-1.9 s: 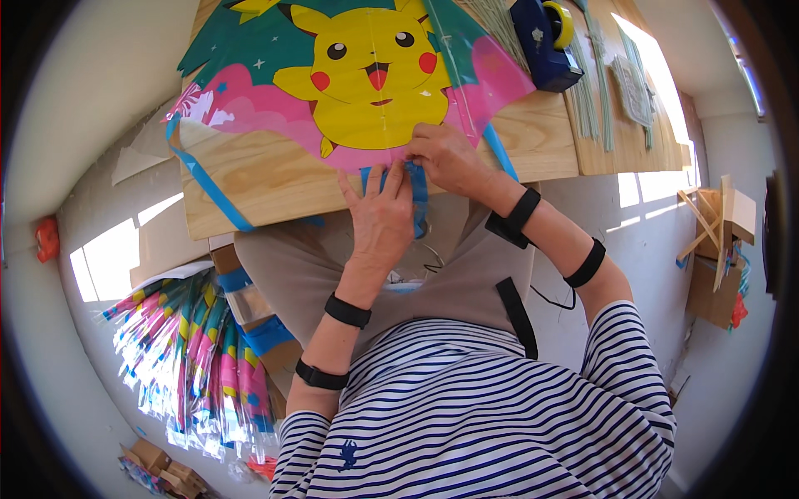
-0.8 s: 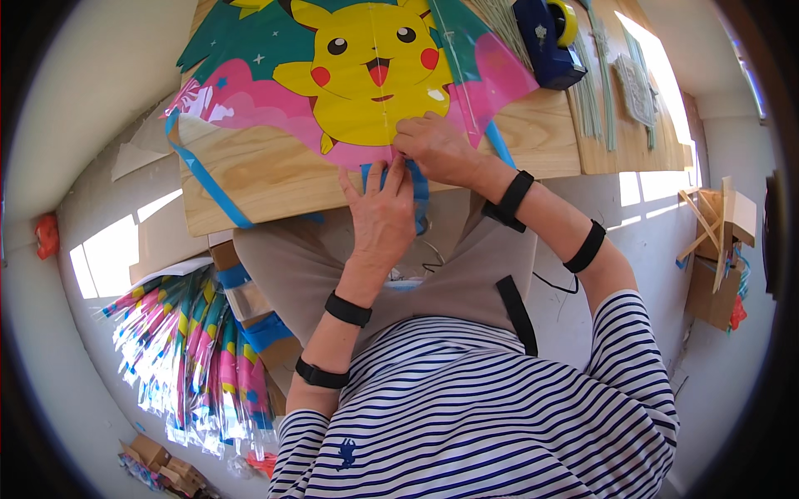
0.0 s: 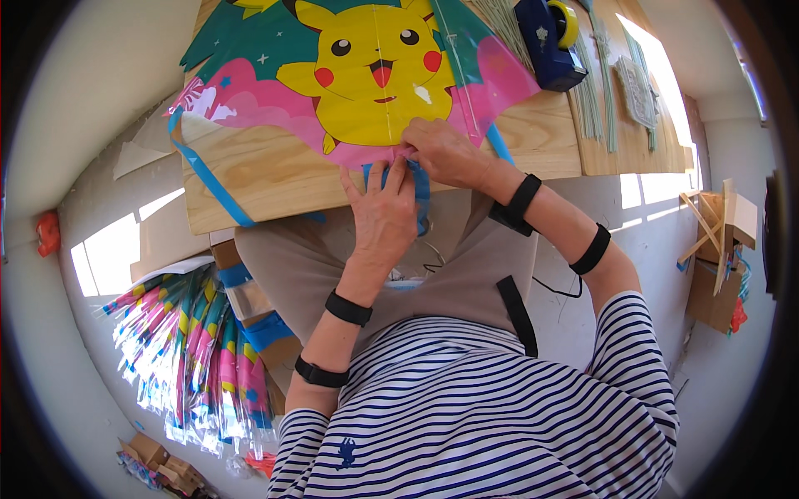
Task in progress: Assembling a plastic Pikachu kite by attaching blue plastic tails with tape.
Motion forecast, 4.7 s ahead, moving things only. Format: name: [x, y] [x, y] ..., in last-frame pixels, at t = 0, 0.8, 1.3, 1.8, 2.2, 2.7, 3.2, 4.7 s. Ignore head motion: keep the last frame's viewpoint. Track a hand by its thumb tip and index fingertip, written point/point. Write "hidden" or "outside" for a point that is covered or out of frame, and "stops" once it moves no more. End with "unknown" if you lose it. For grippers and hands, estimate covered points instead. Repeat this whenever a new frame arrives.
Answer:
strip of clear tape: [404, 152] [407, 153] [412, 151] [402, 154] [407, 153] [418, 153] [404, 153] [427, 159]
right hand: [412, 154]/[409, 146] [417, 154]/[414, 149] [422, 150]/[420, 145] [411, 155]/[407, 154] [414, 157]/[412, 151] [429, 150]/[427, 145] [411, 152]/[409, 148] [450, 164]/[448, 163]

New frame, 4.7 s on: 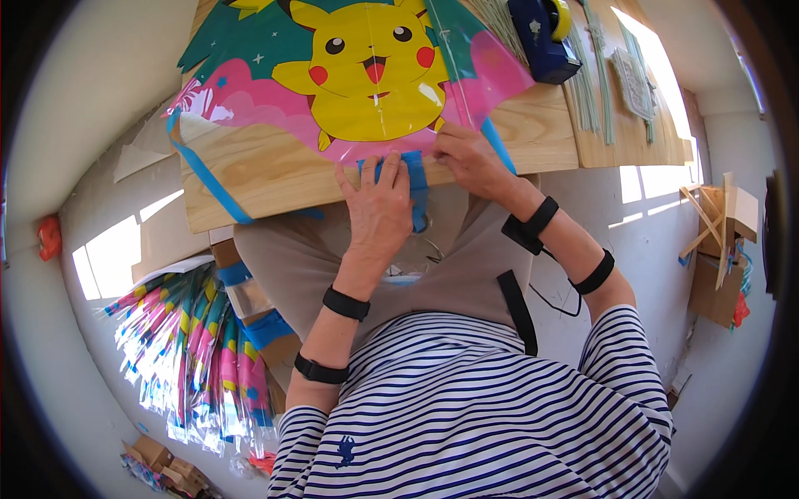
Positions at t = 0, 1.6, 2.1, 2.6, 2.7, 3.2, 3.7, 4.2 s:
strip of clear tape: [421, 153] [427, 164] [407, 140] [401, 142] stops
left hand: [406, 202]/[401, 165] [402, 200]/[391, 181] [416, 227]/[412, 206] [427, 228]/[422, 207] [428, 228]/[423, 206] [429, 224]/[423, 203] stops
right hand: [444, 158]/[443, 156] [439, 171]/[438, 168] [418, 143]/[417, 140] [416, 145]/[415, 143] [416, 145]/[412, 143] [415, 147]/[415, 145] [415, 146]/[409, 143] [414, 147]/[409, 143]

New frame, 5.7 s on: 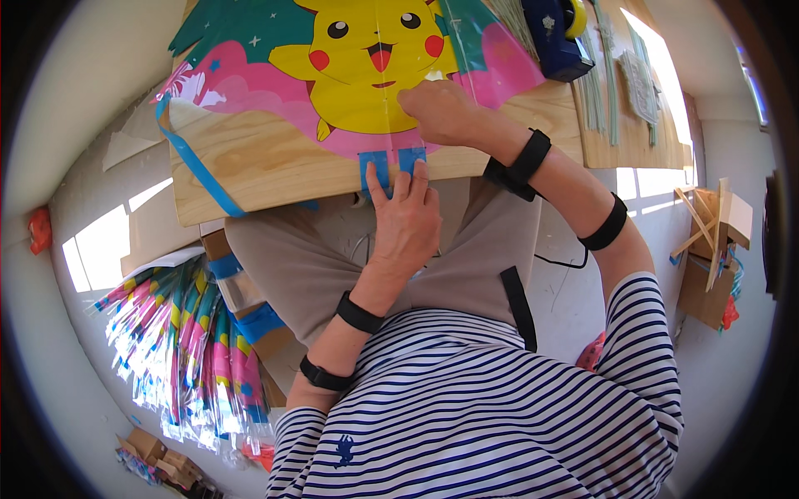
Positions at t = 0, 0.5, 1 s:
strip of clear tape: [404, 120] [414, 151] [417, 146]
right hand: [422, 117]/[418, 115] [421, 151]/[433, 142] [423, 134]/[441, 130]

